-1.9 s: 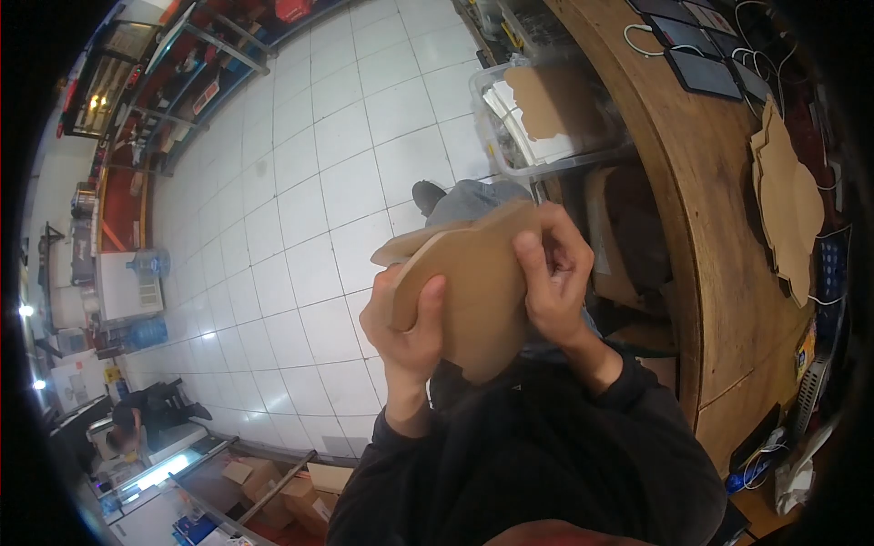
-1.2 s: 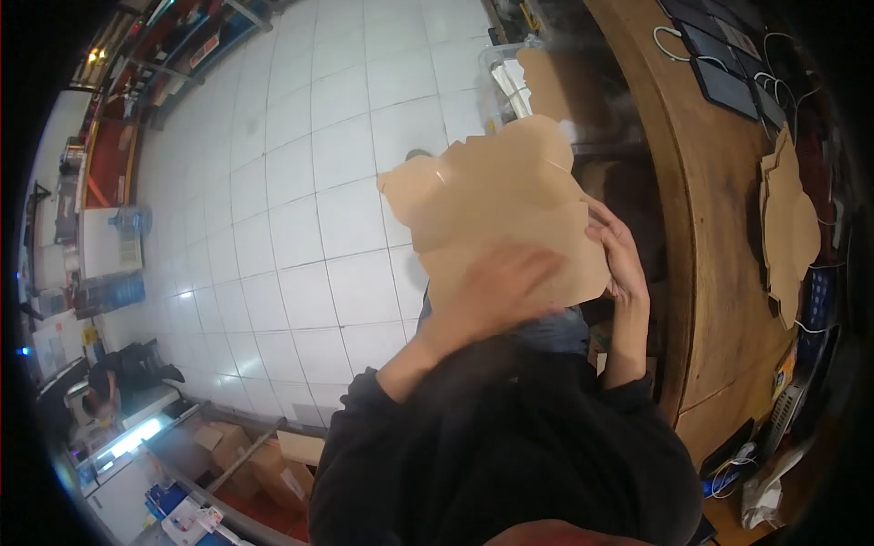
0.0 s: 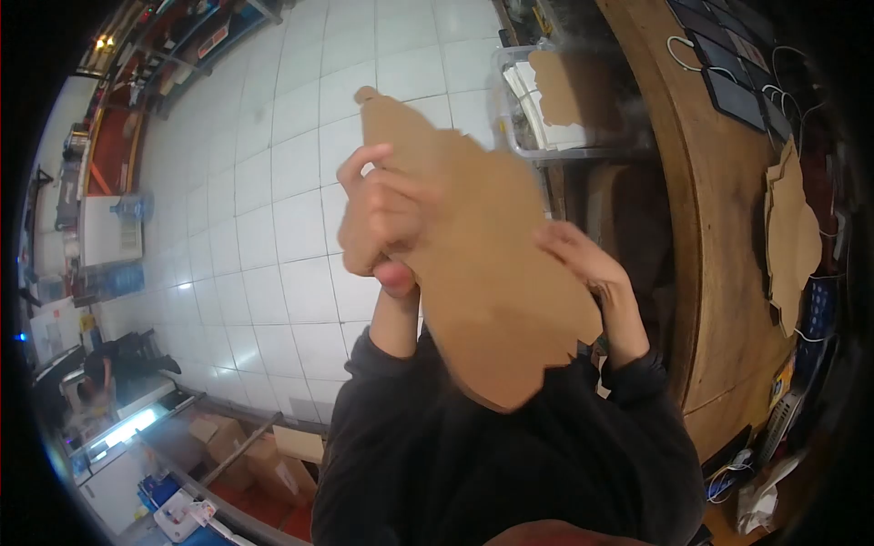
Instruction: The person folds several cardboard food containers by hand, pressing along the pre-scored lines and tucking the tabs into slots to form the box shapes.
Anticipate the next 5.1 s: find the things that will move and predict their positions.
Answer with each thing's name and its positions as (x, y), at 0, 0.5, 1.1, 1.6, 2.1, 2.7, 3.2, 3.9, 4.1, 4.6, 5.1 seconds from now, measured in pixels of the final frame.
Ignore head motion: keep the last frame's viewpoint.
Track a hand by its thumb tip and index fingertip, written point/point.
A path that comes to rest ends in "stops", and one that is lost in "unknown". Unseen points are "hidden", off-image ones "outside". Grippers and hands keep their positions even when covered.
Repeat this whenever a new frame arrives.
thin bunch of brown cardboard box blanks: (481, 253) (533, 237) (547, 201) (549, 232) (606, 180) (529, 183) (547, 230) (581, 207) (565, 208) (542, 239) (565, 264)
left hand: (359, 292)/(417, 226) (632, 175)/(605, 181) (594, 253)/(610, 185) (592, 244)/(607, 211) (612, 270)/(623, 194) (437, 179)/(392, 130) (488, 228)/(465, 132) (609, 279)/(634, 183) (609, 287)/(634, 187) (600, 285)/(619, 226) (576, 260)/(585, 235)
right hand: (534, 233)/(518, 229) (588, 273)/(572, 228) (602, 259)/(596, 244) (614, 237)/(623, 230) (629, 257)/(644, 244) (620, 229)/(646, 195) (632, 284)/(641, 185) (594, 291)/(607, 245) (594, 293)/(605, 252) (590, 292)/(600, 273) (584, 273)/(621, 262)

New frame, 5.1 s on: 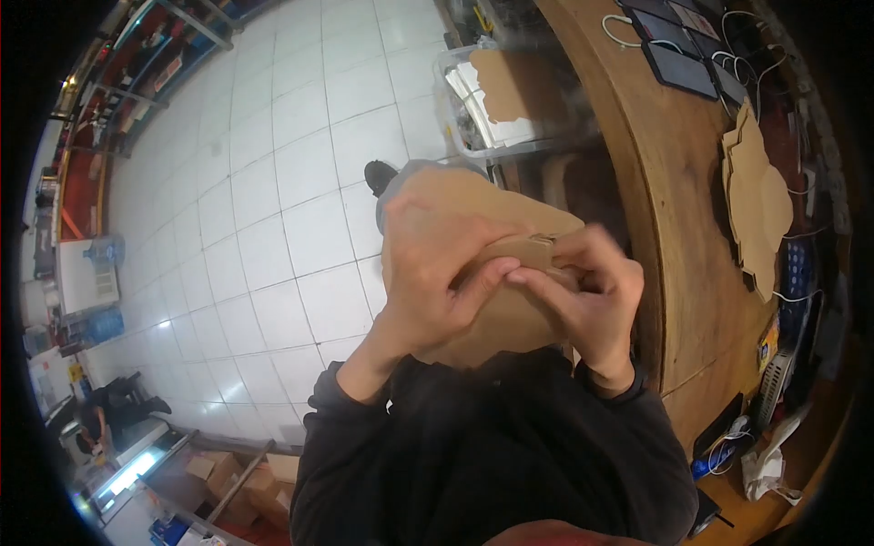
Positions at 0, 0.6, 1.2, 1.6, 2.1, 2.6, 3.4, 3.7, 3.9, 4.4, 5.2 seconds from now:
thin bunch of brown cardboard box blanks: (492, 266) (335, 208) (356, 209) (505, 154) (464, 201) (437, 206) (443, 198) (426, 183) (423, 198) (441, 192) (539, 103)
left hand: (502, 261)/(510, 233) (236, 168)/(260, 144) (260, 211)/(265, 178) (254, 337)/(258, 168) (425, 252)/(431, 198) (412, 231)/(411, 178) (405, 228)/(397, 197) (380, 254)/(370, 220) (396, 272)/(393, 239) (413, 266)/(412, 243) (478, 245)/(502, 215)
right hand: (512, 273)/(552, 256) (612, 191)/(612, 186) (465, 253)/(465, 212) (542, 181)/(567, 139) (459, 202)/(469, 155) (416, 214)/(425, 154) (422, 222)/(480, 142) (380, 275)/(414, 140) (391, 292)/(408, 178) (421, 263)/(437, 176) (507, 278)/(564, 145)

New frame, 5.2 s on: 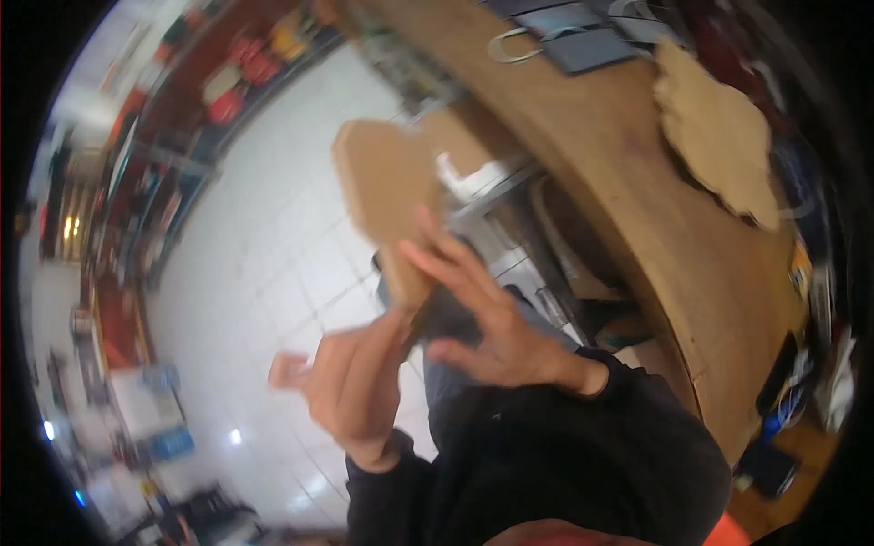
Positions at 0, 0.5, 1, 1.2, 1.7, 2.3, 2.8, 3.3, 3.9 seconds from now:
thin bunch of brown cardboard box blanks: (393, 212) (615, 200) (606, 254) (558, 158) (681, 156) (718, 134) (708, 140) (711, 142) (490, 382)
stack of brown cardboard box blanks: (716, 134) (716, 134) (716, 134) (716, 134) (716, 134) (716, 134) (716, 134) (708, 150) (494, 347)
left hand: (396, 331)/(392, 309) (558, 344)/(556, 283) (512, 199)/(483, 161) (460, 207)/(434, 180) (633, 335)/(635, 288) (463, 307)/(463, 287) (476, 287)/(482, 271) (500, 320)/(510, 302) (349, 347)/(340, 271)
right hand: (423, 348)/(412, 241) (679, 261)/(673, 239) (708, 260)/(675, 234) (620, 331)/(612, 259) (769, 242)/(754, 220) (757, 87)/(759, 75) (763, 170)/(769, 175) (771, 169)/(775, 162) (640, 340)/(648, 299)

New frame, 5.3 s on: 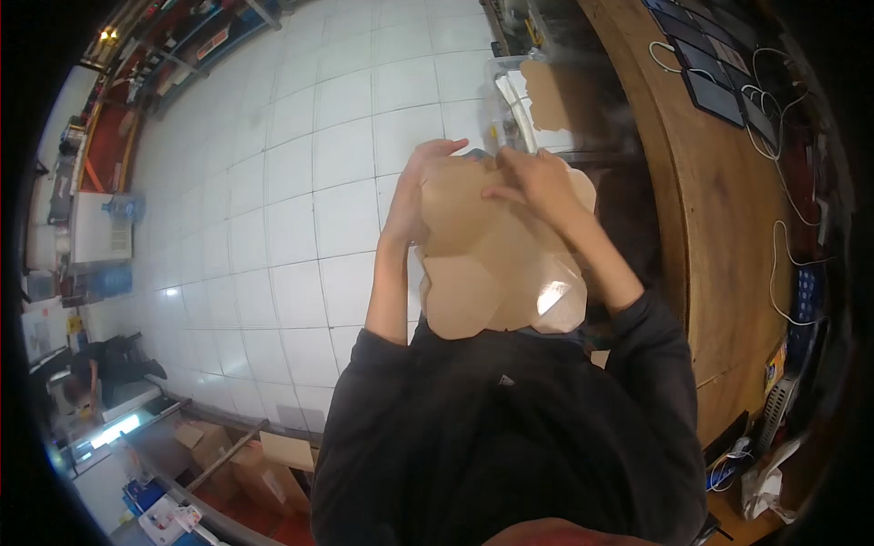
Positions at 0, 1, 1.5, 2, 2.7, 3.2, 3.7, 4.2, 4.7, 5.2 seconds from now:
stack of brown cardboard box blanks: (503, 246) (509, 255) (521, 287) (540, 303) stops
brown cardboard food container: hidden hidden (550, 185) (566, 120) (573, 163) (542, 171) (546, 159) (572, 166) (557, 201) (546, 203)
left hand: (439, 163)/(455, 148) (454, 212)/(443, 186) (551, 311)/(584, 253) (544, 225)/(557, 169) (510, 177)/(536, 169) (533, 186)/(529, 158) (542, 207)/(551, 186) (519, 197)/(531, 184) (534, 237)/(537, 198) (527, 229)/(519, 180)
right hand: (488, 192)/(507, 162) (574, 243)/(593, 215) (639, 164)/(637, 137) (561, 216)/(579, 154) (553, 251)/(575, 227) (576, 224)/(593, 227) (576, 227)/(607, 208) (540, 273)/(550, 238) (622, 167)/(609, 138) (593, 212)/(573, 199)

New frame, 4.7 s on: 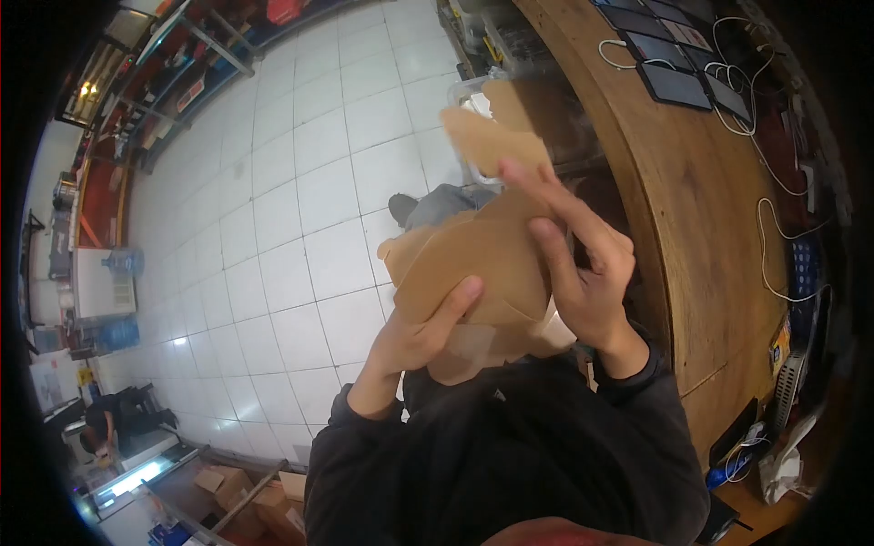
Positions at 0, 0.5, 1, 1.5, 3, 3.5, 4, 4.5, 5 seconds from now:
brown cardboard food container: (485, 253) (474, 255) (466, 277) (454, 254) (505, 185) (474, 175) (460, 276) (461, 241) (469, 290)
left hand: (472, 287)/(475, 245) (460, 283)/(454, 232) (457, 285)/(452, 236) (455, 312)/(468, 275) (444, 296)/(439, 230) (454, 238)/(445, 218) (455, 253)/(442, 244) (452, 261)/(441, 239) (460, 264)/(455, 250)
right hand: (541, 210)/(524, 182) (523, 257)/(489, 254) (521, 264)/(492, 252) (496, 254)/(477, 199) (592, 157)/(565, 108) (476, 236)/(479, 196) (475, 249)/(477, 225) (482, 245)/(485, 218) (490, 257)/(490, 248)

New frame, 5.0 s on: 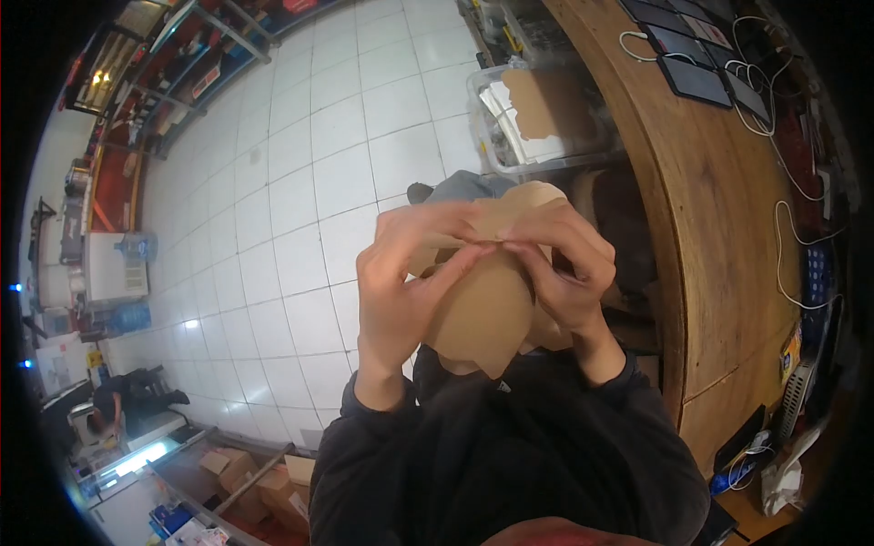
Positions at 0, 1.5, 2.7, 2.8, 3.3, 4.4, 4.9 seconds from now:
brown cardboard food container: (485, 273) (485, 257) (464, 229) (459, 212) (462, 207) (443, 190) (431, 189)
left hand: (477, 247)/(472, 232) (488, 244)/(488, 225) (453, 234)/(443, 209) (403, 202)/(436, 182) (455, 218)/(459, 188) (458, 228)/(464, 206) (434, 228)/(443, 208)
right hand: (508, 241)/(508, 231) (533, 237)/(517, 227) (491, 250)/(488, 196) (479, 294)/(460, 259) (477, 265)/(500, 253) (491, 240)/(512, 221) (485, 238)/(496, 223)

